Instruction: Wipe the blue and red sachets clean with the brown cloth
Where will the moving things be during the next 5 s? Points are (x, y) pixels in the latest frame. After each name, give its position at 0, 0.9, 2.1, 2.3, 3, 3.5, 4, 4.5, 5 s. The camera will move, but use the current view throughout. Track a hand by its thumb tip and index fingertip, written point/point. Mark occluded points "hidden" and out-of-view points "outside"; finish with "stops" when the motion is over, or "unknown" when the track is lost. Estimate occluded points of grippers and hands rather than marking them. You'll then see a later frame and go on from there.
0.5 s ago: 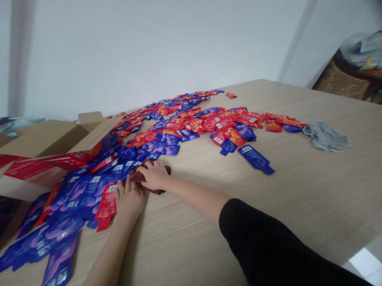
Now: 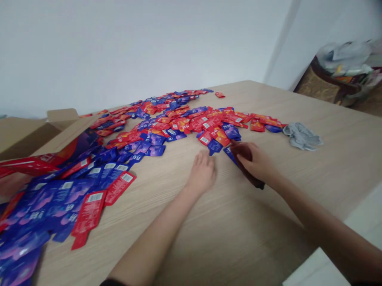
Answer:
brown cloth: (244, 155) (210, 201) (162, 204) (184, 194) (172, 183) (192, 180) (197, 193) (183, 200) (174, 202)
blue sachet: (233, 157) (166, 212) (164, 226) (173, 217) (173, 205) (179, 202) (180, 203) (174, 206) (171, 212)
left hand: (213, 169)/(213, 158) (152, 237)/(156, 224) (156, 260)/(157, 234) (156, 260)/(158, 232) (167, 238)/(162, 212) (167, 239)/(165, 211) stops
right hand: (238, 154)/(235, 147) (204, 202)/(195, 195) (165, 220)/(157, 205) (180, 197)/(177, 185) (171, 195)/(168, 179) (191, 186)/(188, 173) (192, 198)/(186, 187) (182, 212)/(174, 196) (175, 216)/(166, 200)

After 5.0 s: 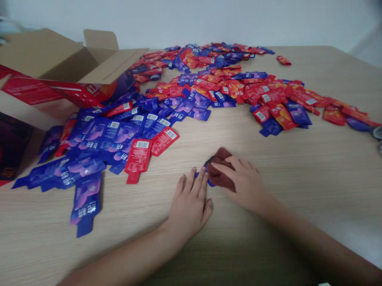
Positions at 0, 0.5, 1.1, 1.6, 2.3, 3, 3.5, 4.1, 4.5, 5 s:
brown cloth: (221, 169) (209, 175) (218, 175) (220, 178) (238, 171) (254, 172) (254, 177) (283, 192) (257, 180) (252, 173)
blue sachet: (209, 176) (228, 163) (223, 165) (224, 165) (215, 171) (222, 169) (222, 165) (235, 187) (222, 180) (225, 176)
left hand: (211, 199)/(208, 177) (212, 200)/(207, 180) (212, 200)/(208, 178) (212, 199)/(209, 177) (212, 198)/(209, 174) (212, 195)/(210, 175) (214, 179)/(212, 175) (214, 181)/(215, 184) (207, 200)/(205, 182) (210, 197)/(212, 180)
right hand: (221, 182)/(212, 165) (209, 188)/(201, 170) (217, 188)/(210, 173) (220, 192)/(212, 177) (234, 182)/(225, 169) (248, 175)/(239, 168) (250, 180)/(242, 167) (273, 193)/(260, 175) (249, 181)/(241, 164) (245, 175)/(237, 161)

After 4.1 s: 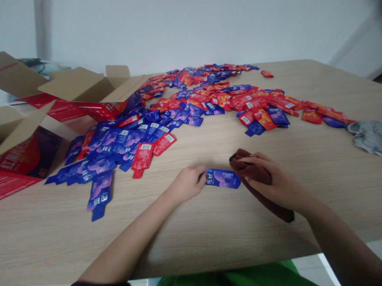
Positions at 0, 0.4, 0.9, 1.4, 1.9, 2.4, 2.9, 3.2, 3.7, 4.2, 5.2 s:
brown cloth: (255, 176) (236, 168) (237, 167) (221, 173) (234, 169) (205, 165) (224, 167) (239, 172) (228, 175) (223, 179) (213, 170)
blue sachet: (222, 179) (211, 173) (214, 171) (209, 171) (214, 168) (232, 163) (212, 169) (215, 168) (211, 169) (211, 166) (199, 168)
left hand: (205, 174)/(206, 178) (199, 190)/(197, 175) (202, 189)/(204, 175) (203, 187)/(204, 174) (204, 190)/(207, 175) (202, 190)/(204, 180) (202, 189)/(206, 174) (203, 188)/(206, 174) (205, 188)/(207, 173) (205, 188)/(207, 175) (206, 188)/(206, 176)
right hand: (249, 178)/(237, 164) (230, 169)/(223, 156) (231, 168)/(225, 158) (220, 181)/(211, 170) (227, 172)/(222, 165) (204, 175)/(199, 163) (223, 170)/(214, 153) (235, 173)/(224, 162) (226, 181)/(216, 168) (224, 189)/(213, 177) (215, 175)/(207, 162)

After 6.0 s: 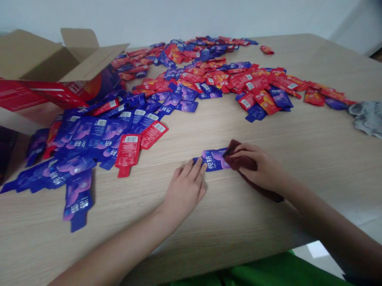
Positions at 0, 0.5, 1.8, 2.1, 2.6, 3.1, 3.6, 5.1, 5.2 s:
brown cloth: (244, 163) (229, 165) (211, 136) (270, 134) (277, 148) (229, 135) (213, 153) (238, 145) (220, 147)
blue sachet: (215, 160) (209, 160) (142, 149) stops
blue sachet: (256, 114) (256, 114) (256, 114) (257, 111) (230, 140) (214, 153) (204, 161) (212, 153) (208, 158)
red and orange sachet: (266, 102) (266, 102) (266, 102) (266, 102) (240, 129) (204, 128) stops
left hand: (202, 183)/(206, 166) (203, 182)/(205, 166) (169, 145)/(169, 132) (249, 127)/(252, 118) (223, 163)/(231, 151) (197, 180)/(207, 166) (193, 182)/(201, 167) stops
right hand: (241, 166)/(230, 161) (228, 174)/(217, 167) (206, 135)/(201, 130) (266, 133)/(260, 128) (270, 146)/(263, 136) (223, 133)/(217, 128) (212, 162)/(205, 151) (231, 147)/(223, 142) (217, 156)/(208, 145)

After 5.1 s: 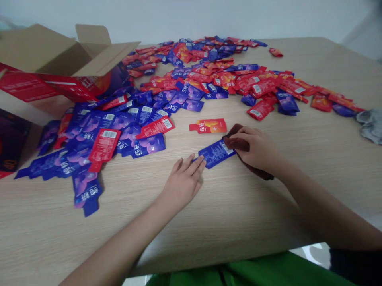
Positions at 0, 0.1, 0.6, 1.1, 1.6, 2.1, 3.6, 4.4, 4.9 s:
brown cloth: (242, 146) (224, 147) (241, 145) (239, 146) (238, 151) (227, 153) (242, 149) (251, 158) (196, 167)
blue sachet: (216, 153) (212, 157) (216, 152) (215, 151) (214, 150) (211, 157) (216, 150) (216, 170) (224, 159)
left hand: (197, 180)/(206, 164) (197, 179)/(206, 165) (197, 179)/(207, 164) (197, 179)/(207, 163) (197, 179)/(208, 164) (197, 181)/(208, 166) (215, 168)/(206, 161) (208, 160)/(205, 154) (193, 186)/(195, 175)
right hand: (235, 147)/(228, 142) (221, 155)/(212, 144) (236, 145)/(229, 144) (235, 146)/(227, 143) (234, 157)/(225, 154) (222, 157)/(215, 149) (234, 148)/(230, 139) (238, 157)/(234, 148) (196, 176)/(189, 163)

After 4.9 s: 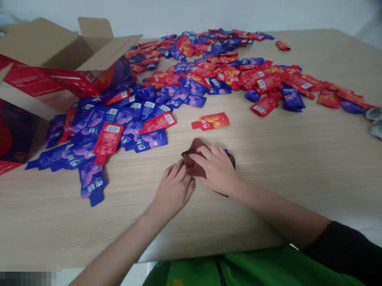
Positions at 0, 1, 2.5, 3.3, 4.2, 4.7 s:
brown cloth: (198, 161) (237, 155) (223, 154) (225, 147) (226, 154) (206, 156)
blue sachet: (226, 154) (212, 161) (207, 160) (206, 158) (205, 157) (181, 161)
right hand: (197, 170)/(190, 157) (233, 156)/(225, 153) (219, 160)/(210, 150) (221, 158)/(212, 146) (223, 162)/(216, 147) (208, 163)/(200, 151)

